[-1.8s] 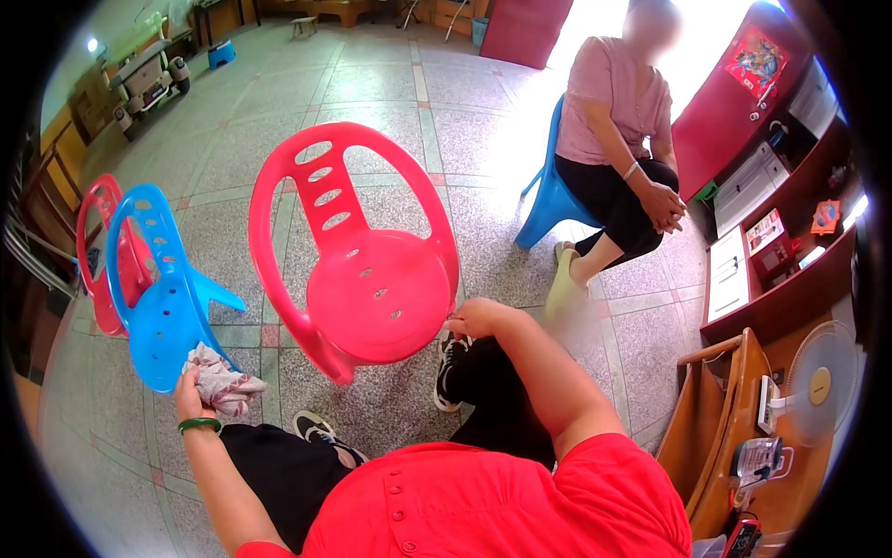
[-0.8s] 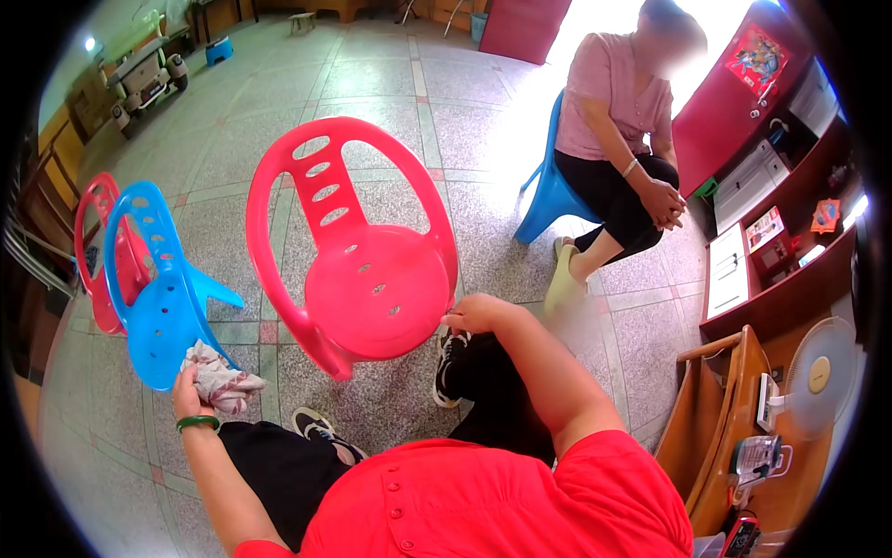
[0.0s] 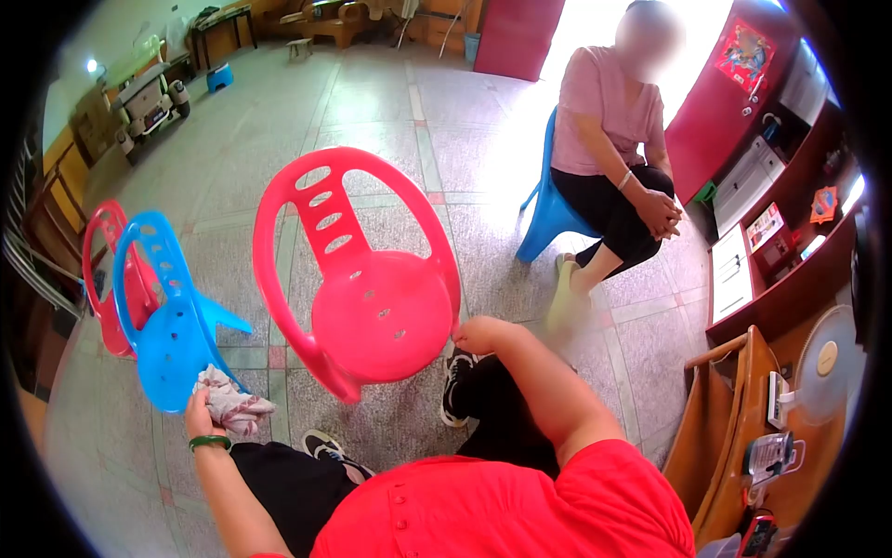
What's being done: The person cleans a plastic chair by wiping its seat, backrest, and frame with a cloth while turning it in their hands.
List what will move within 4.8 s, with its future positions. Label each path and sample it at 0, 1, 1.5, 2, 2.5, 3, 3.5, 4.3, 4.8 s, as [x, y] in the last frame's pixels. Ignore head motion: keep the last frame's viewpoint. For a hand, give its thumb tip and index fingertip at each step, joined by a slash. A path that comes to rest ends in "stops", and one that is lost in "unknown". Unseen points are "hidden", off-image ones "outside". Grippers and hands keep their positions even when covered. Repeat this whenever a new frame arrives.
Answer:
white and pink cloth: [231, 403] [232, 402] [231, 403] [231, 404] [225, 397] [228, 397] [253, 381] [272, 197] [296, 340]
left hand: [203, 387]/[207, 379] [201, 387]/[206, 378] [201, 389]/[205, 379] [200, 388]/[205, 379] [187, 377]/[198, 369] [192, 391]/[198, 380] [216, 349]/[230, 348] [273, 193]/[261, 185] [286, 327]/[276, 322]
right hand: [457, 346]/[457, 345] [459, 344]/[455, 343] [460, 344]/[460, 346] [451, 349]/[458, 348] [461, 347]/[465, 345] [429, 326]/[430, 334] [443, 310]/[453, 329] stops

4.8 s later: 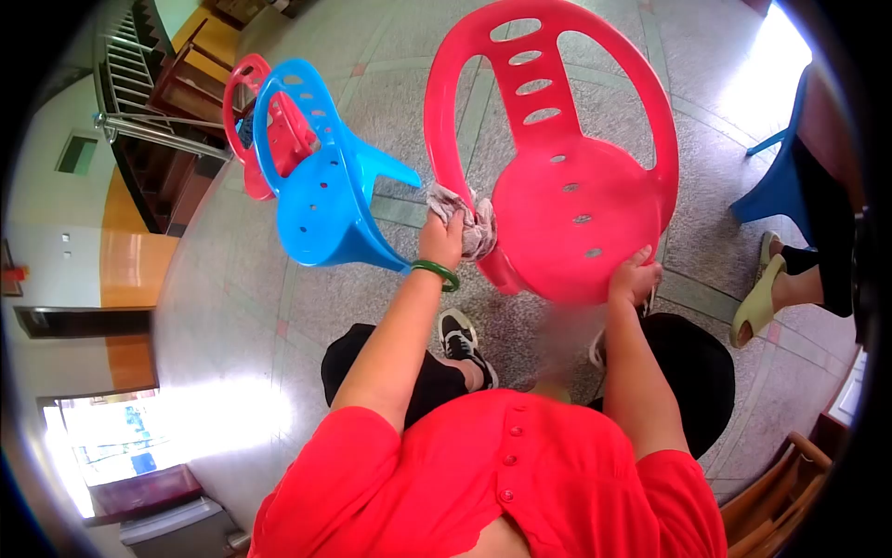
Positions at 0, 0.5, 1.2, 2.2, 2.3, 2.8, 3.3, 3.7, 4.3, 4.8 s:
red plastic chair: [563, 167] [558, 187] [544, 219] [540, 214] [539, 217] [531, 227] [521, 222] [533, 222] [514, 228] [518, 221]
white and pink cloth: [468, 223] [448, 228] [493, 255] [478, 242] [468, 239] [461, 239] [460, 242] [505, 195] [539, 280] [495, 291]
left hand: [459, 206]/[448, 196] [438, 210]/[435, 198] [495, 279]/[491, 246] [477, 278]/[470, 239] [469, 272]/[459, 234] [460, 278]/[449, 237] [466, 282]/[458, 247] [524, 216]/[510, 197] [575, 305]/[593, 287] [485, 262]/[498, 249]
right hand: [647, 244]/[649, 264] [622, 271]/[630, 289] [556, 337]/[561, 337] [640, 202]/[652, 195] [632, 222]/[644, 213] [653, 187]/[656, 204] [631, 172]/[645, 181] stops

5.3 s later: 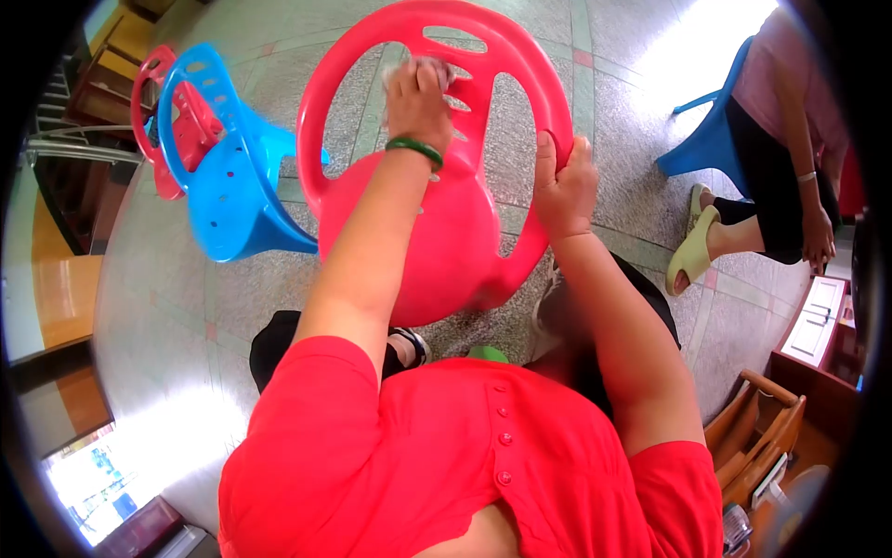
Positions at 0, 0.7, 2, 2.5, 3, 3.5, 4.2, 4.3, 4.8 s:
red plastic chair: [442, 188] [425, 170] [434, 171] [427, 175] [415, 157] [429, 159] [412, 171] [412, 173] [420, 187]
white and pink cloth: [421, 73] [430, 214] [422, 56] [474, 28] [409, 53] outside [517, 120] [516, 130] [470, 226]
left hand: [434, 91]/[430, 75] [426, 213]/[442, 198] outside [496, 65]/[485, 61] outside [513, 28]/[514, 17] [513, 172]/[546, 151] [511, 188]/[544, 167] [467, 281]/[492, 267]
right hand: [541, 139]/[559, 147] [533, 140]/[552, 149] [516, 154]/[544, 149] [517, 147]/[546, 141] [498, 146]/[526, 141] [494, 149]/[523, 141] [581, 125]/[527, 146] [584, 126]/[524, 147] [522, 151]/[509, 156]

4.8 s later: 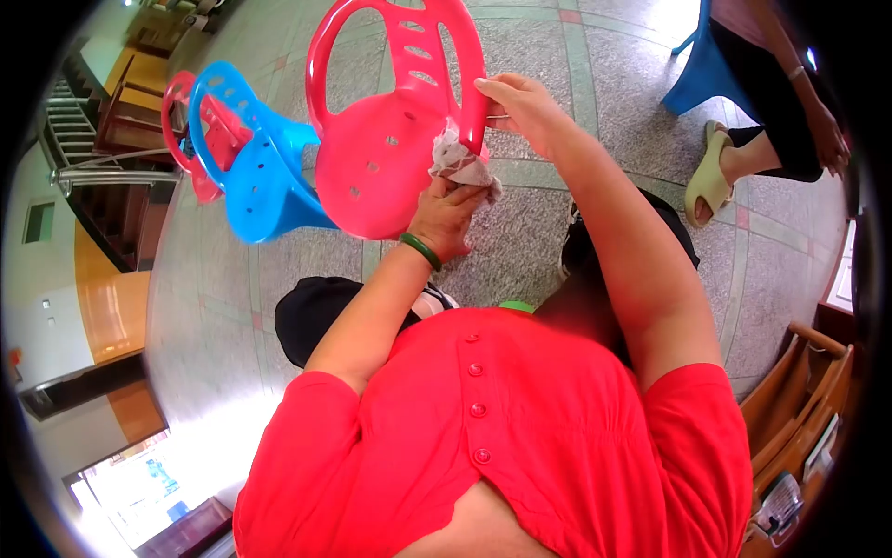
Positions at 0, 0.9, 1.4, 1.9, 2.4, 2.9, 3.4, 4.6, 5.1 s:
red plastic chair: [401, 128] [416, 118] [414, 101] [408, 104] [409, 103] [410, 102] [410, 103] hidden [410, 103]
white and pink cloth: [461, 163] [367, 164] [397, 164] stops
left hand: [468, 216]/[488, 198] [327, 144]/[332, 132] [400, 191]/[384, 160] stops
right hand: [480, 80]/[476, 91] [485, 89]/[503, 91] [475, 84]/[490, 81] stops

